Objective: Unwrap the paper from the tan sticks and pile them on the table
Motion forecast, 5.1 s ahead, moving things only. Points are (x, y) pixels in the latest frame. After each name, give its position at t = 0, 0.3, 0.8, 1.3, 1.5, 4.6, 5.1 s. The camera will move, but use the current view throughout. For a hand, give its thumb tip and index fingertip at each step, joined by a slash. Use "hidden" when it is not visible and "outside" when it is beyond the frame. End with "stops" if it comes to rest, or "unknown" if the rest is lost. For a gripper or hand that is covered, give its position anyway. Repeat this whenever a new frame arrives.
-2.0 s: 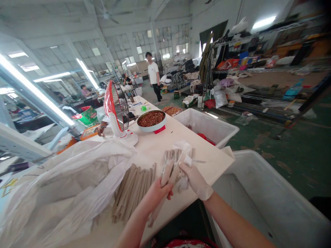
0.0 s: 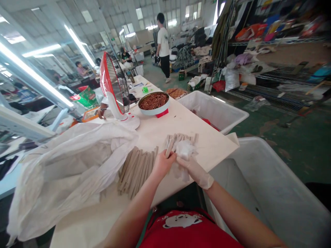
crumpled white paper wrappers: (184, 152) (197, 151) (196, 154) (197, 155) (197, 154) hidden hidden
small bunch of tan sticks: (169, 151) (171, 162) (178, 164) (178, 165) (179, 166) (169, 156) (167, 148)
left hand: (176, 155)/(174, 157) (177, 160)/(178, 164) (179, 169)/(180, 175) (179, 171)/(179, 178) (180, 171)/(180, 178) (173, 159)/(173, 162) (173, 156)/(171, 157)
right hand: (177, 157)/(175, 154) (191, 148)/(192, 155) (191, 147)/(191, 152) (193, 148)/(195, 155) (192, 147)/(194, 153) unknown

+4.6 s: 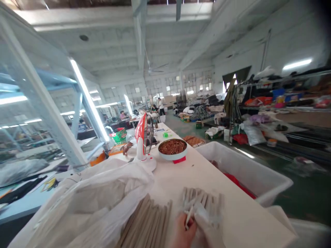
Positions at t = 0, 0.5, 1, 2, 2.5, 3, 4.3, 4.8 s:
crumpled white paper wrappers: hidden hidden hidden (227, 223) (234, 213) (229, 206) hidden (229, 221)
small bunch of tan sticks: (189, 216) (188, 204) (193, 221) (200, 214) outside outside outside (207, 226)
left hand: (193, 223)/(194, 227) (193, 217)/(191, 218) (205, 211)/(203, 217) (213, 215)/(210, 216) (229, 230)/(230, 246) (225, 228)/(226, 246) (223, 238)/(217, 247) (201, 238)/outside

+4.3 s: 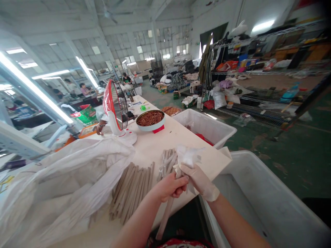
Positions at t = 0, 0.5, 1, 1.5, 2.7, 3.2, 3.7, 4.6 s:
crumpled white paper wrappers: hidden (194, 168) (188, 178) (219, 183) (174, 174) (175, 172) (178, 174) (192, 165)
small bunch of tan sticks: (171, 196) (179, 176) (186, 169) (172, 162) hidden hidden hidden hidden
small bunch of tan sticks: hidden hidden hidden hidden (143, 183) (141, 181) (137, 191) (139, 198)
left hand: (189, 180)/(185, 187) (174, 185)/(175, 193) (179, 181)/(182, 189) (172, 162)/(173, 166) (148, 189)/(146, 186) (144, 186)/(144, 186) (145, 193)/(145, 193) (146, 198)/(147, 200)

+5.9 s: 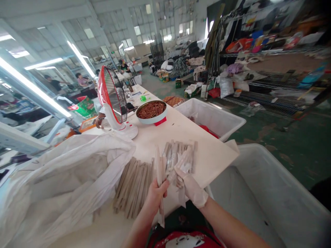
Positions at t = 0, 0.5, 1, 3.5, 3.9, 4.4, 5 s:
crumpled white paper wrappers: (181, 179) (189, 163) (186, 164) (220, 183) (194, 184) (199, 176) (195, 176)
tan stick: (179, 165) (172, 154) hidden hidden hidden hidden hidden
small bunch of tan sticks: (159, 180) (156, 160) hidden (189, 172) (173, 178) (176, 175) (181, 171)
tan stick: hidden hidden hidden (203, 180) (192, 170) (178, 160) hidden
left hand: (168, 181)/(165, 185) (164, 163)/(162, 165) unknown
right hand: (179, 162)/(182, 171) (186, 152)/(182, 155) (179, 159)/(179, 159) (214, 169)/(205, 172) (195, 165)/(194, 175) (198, 164)/(193, 163) (190, 172)/(186, 169)

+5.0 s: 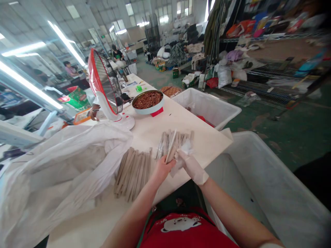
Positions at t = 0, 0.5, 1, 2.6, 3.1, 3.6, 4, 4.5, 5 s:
crumpled white paper wrappers: (182, 154) (189, 156) (185, 157) (215, 150) (221, 141) (258, 147) (202, 165) (206, 163) (194, 155)
small bunch of tan sticks: (170, 150) (174, 144) (170, 144) (188, 157) (196, 145) (197, 146) (182, 153) hidden hidden
tan stick: hidden hidden hidden (198, 151) (207, 142) (225, 154) (196, 159) (173, 147) hidden
left hand: (175, 160)/(174, 161) (179, 154)/(177, 154) (175, 153)/(176, 153) (195, 160)/(191, 166) (198, 156)/(196, 160) (202, 156)/(197, 159) (183, 164)/(180, 169) unknown
right hand: (178, 150)/(175, 149) (179, 159)/(175, 152) (174, 161)/(171, 154) (209, 140)/(210, 148) (213, 146)/(207, 147) (233, 144)/(223, 147) (204, 150)/(201, 161) (205, 151)/(201, 150) (197, 145)/(189, 143)

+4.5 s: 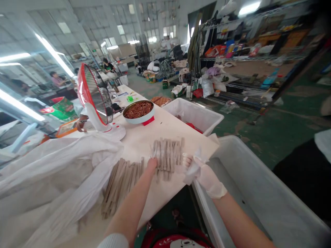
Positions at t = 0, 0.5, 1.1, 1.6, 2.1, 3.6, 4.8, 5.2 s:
crumpled white paper wrappers: (193, 168) (182, 161) (185, 151) (181, 150) (186, 145) (178, 162) (184, 155) (164, 158)
small bunch of tan sticks: hidden hidden (168, 152) (167, 144) (164, 160) (171, 154) (159, 152) hidden
right hand: (191, 156)/(187, 156) (184, 151)/(177, 150) (181, 145)/(177, 151) (181, 147)/(174, 155) (182, 142)/(183, 148) (170, 159)/(169, 160) (181, 146)/(176, 145) unknown

